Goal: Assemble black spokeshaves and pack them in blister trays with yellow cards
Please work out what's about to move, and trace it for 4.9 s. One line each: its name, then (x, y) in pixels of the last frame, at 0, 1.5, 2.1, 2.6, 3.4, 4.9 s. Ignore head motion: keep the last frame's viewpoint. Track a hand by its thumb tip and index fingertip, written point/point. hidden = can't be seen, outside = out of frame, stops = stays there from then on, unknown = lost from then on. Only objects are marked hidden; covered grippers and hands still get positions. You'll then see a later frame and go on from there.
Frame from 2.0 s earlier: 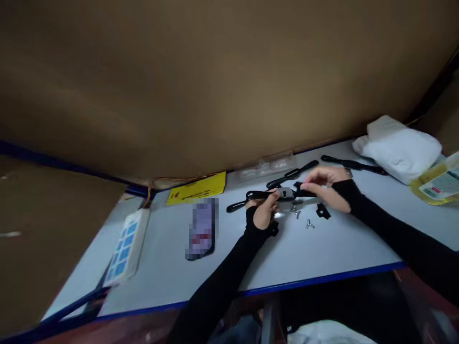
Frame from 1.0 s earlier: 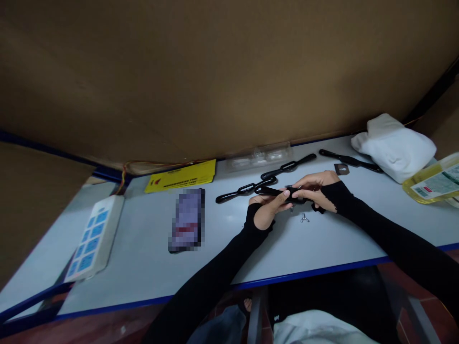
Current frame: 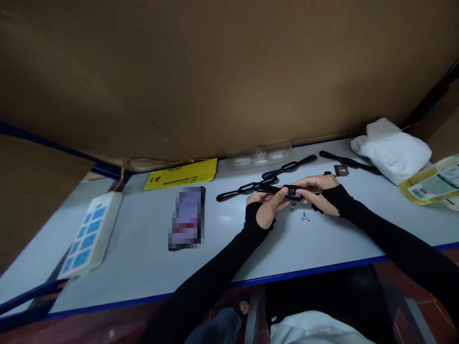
black spokeshave body: (290, 192) (290, 193) (279, 184) (286, 191) (287, 194) (292, 196)
black cap plate: (291, 191) (292, 190) (283, 180) (290, 187) (290, 189) (295, 191)
small silver thumb screw: (304, 217) (304, 217) (302, 217) (295, 192) (290, 192) (294, 196)
left hand: (290, 187)/(284, 188) (289, 187)/(283, 187) (277, 176)/(273, 179) (287, 183)/(284, 185) (288, 186)/(285, 187) (292, 189)/(289, 191)
right hand: (295, 192)/(291, 188) (294, 193)/(296, 190) (304, 221)/(299, 216) (300, 193)/(293, 193) (295, 194)/(289, 194) (298, 197)/(303, 194)

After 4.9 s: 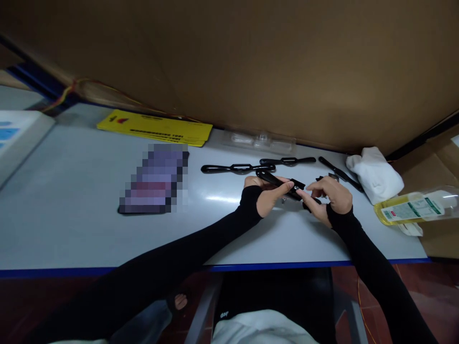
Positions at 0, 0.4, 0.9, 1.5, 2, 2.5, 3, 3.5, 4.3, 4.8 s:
right hand: (299, 191)/(305, 189) (306, 198)/(299, 184) (310, 201)/(295, 180) (309, 203)/(300, 188) (308, 200)/(301, 175) (308, 202)/(300, 200) (299, 189)/(294, 185) (303, 189)/(293, 186) (298, 189)/(300, 193) (305, 189)/(294, 189)

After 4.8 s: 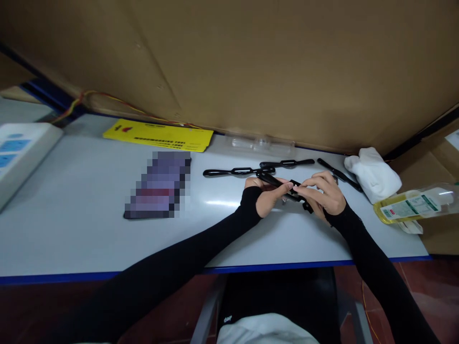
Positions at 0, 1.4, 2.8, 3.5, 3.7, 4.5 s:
black spokeshave body: (290, 190) (289, 190) (323, 172) (316, 172) (314, 173) (299, 185)
black cap plate: (294, 185) (293, 188) (327, 169) (319, 170) (317, 172) (301, 183)
small silver thumb screw: (293, 188) hidden (328, 171) hidden hidden (300, 184)
clear plastic blister tray: (260, 145) (260, 145) hidden (289, 164) (296, 176) (297, 185)
right hand: (305, 190)/(294, 190) (302, 193)/(292, 186) (315, 180)/(323, 176) (312, 185)/(315, 174) (308, 185)/(312, 176) (305, 187)/(303, 185)

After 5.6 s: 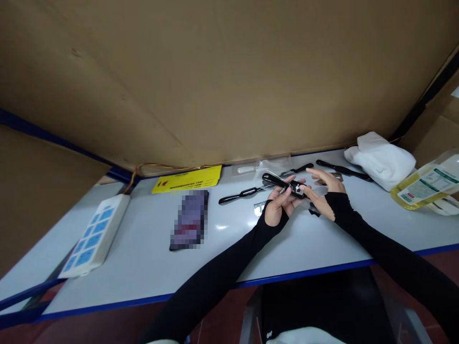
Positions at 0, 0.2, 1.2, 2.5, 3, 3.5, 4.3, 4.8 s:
black spokeshave body: (295, 189) (295, 192) (297, 191) (278, 182) (272, 179) (269, 176) (294, 157) (292, 169)
black cap plate: (297, 187) (297, 190) (299, 189) hidden (273, 176) hidden hidden hidden
clear plastic blister tray: (293, 191) (293, 194) (295, 193) (274, 181) (267, 176) (266, 176) (280, 179) (274, 179)
left hand: (292, 188)/(293, 173) (293, 187)/(292, 176) (295, 189)/(292, 177) (279, 172)/(282, 168) (276, 176)/(272, 170) (270, 173)/(270, 164) (275, 190)/(277, 168) (277, 186)/(273, 169)
right hand: (302, 188)/(308, 170) (299, 192)/(304, 186) (303, 185)/(313, 191) (254, 165)/(253, 160) unknown

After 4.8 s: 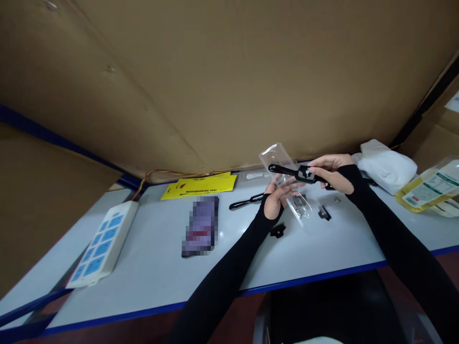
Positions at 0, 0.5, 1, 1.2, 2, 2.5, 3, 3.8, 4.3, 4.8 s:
black spokeshave body: (305, 174) (306, 198) (299, 197) (300, 198) (303, 202) (304, 204) (307, 204) (286, 186) (283, 187) (281, 187)
clear plastic blister tray: (286, 183) (301, 205) (296, 202) (297, 202) (303, 205) (304, 208) (307, 208) (286, 189) stops
yellow backing card: (204, 184) (204, 184) (204, 184) (204, 184) (204, 184) (204, 184) (204, 184) (204, 184) (201, 183) (202, 158)
left hand: (289, 191)/(284, 175) (294, 191)/(308, 185) (303, 199)/(308, 186) (303, 202)/(308, 186) (303, 202)/(312, 184) (313, 214)/(318, 194) (310, 205)/(317, 184) (292, 185)/(284, 173) unknown
right hand: (307, 169)/(309, 166) (302, 196)/(307, 186) (294, 183)/(298, 179) (310, 189)/(306, 190) (310, 193)/(305, 194) (307, 193)/(306, 196) (310, 182)/(306, 182) (306, 176)/(303, 171) (219, 195)/(224, 178) (220, 164)/(229, 165)

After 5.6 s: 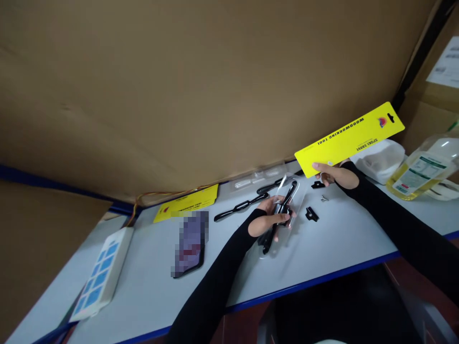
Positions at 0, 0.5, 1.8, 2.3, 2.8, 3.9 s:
black spokeshave body: (282, 214) (267, 195) (245, 195) (245, 196) (249, 196) (242, 192)
clear plastic blister tray: (282, 217) (267, 195) (246, 195) (245, 195) (251, 194) (242, 192)
yellow backing card: (349, 140) (340, 152) (334, 183) (338, 182) (333, 181) (293, 189)
left hand: (293, 216)/(289, 204) (272, 190)/(269, 188) (244, 185)/(237, 193) (246, 187)/(238, 194) (248, 187)/(239, 196) (243, 189)/(240, 182)
right hand: (310, 168)/(312, 167) (302, 174)/(312, 181) (291, 189)/(305, 199) (291, 192)/(296, 190) (288, 205)/(297, 213) (302, 183)/(297, 201)

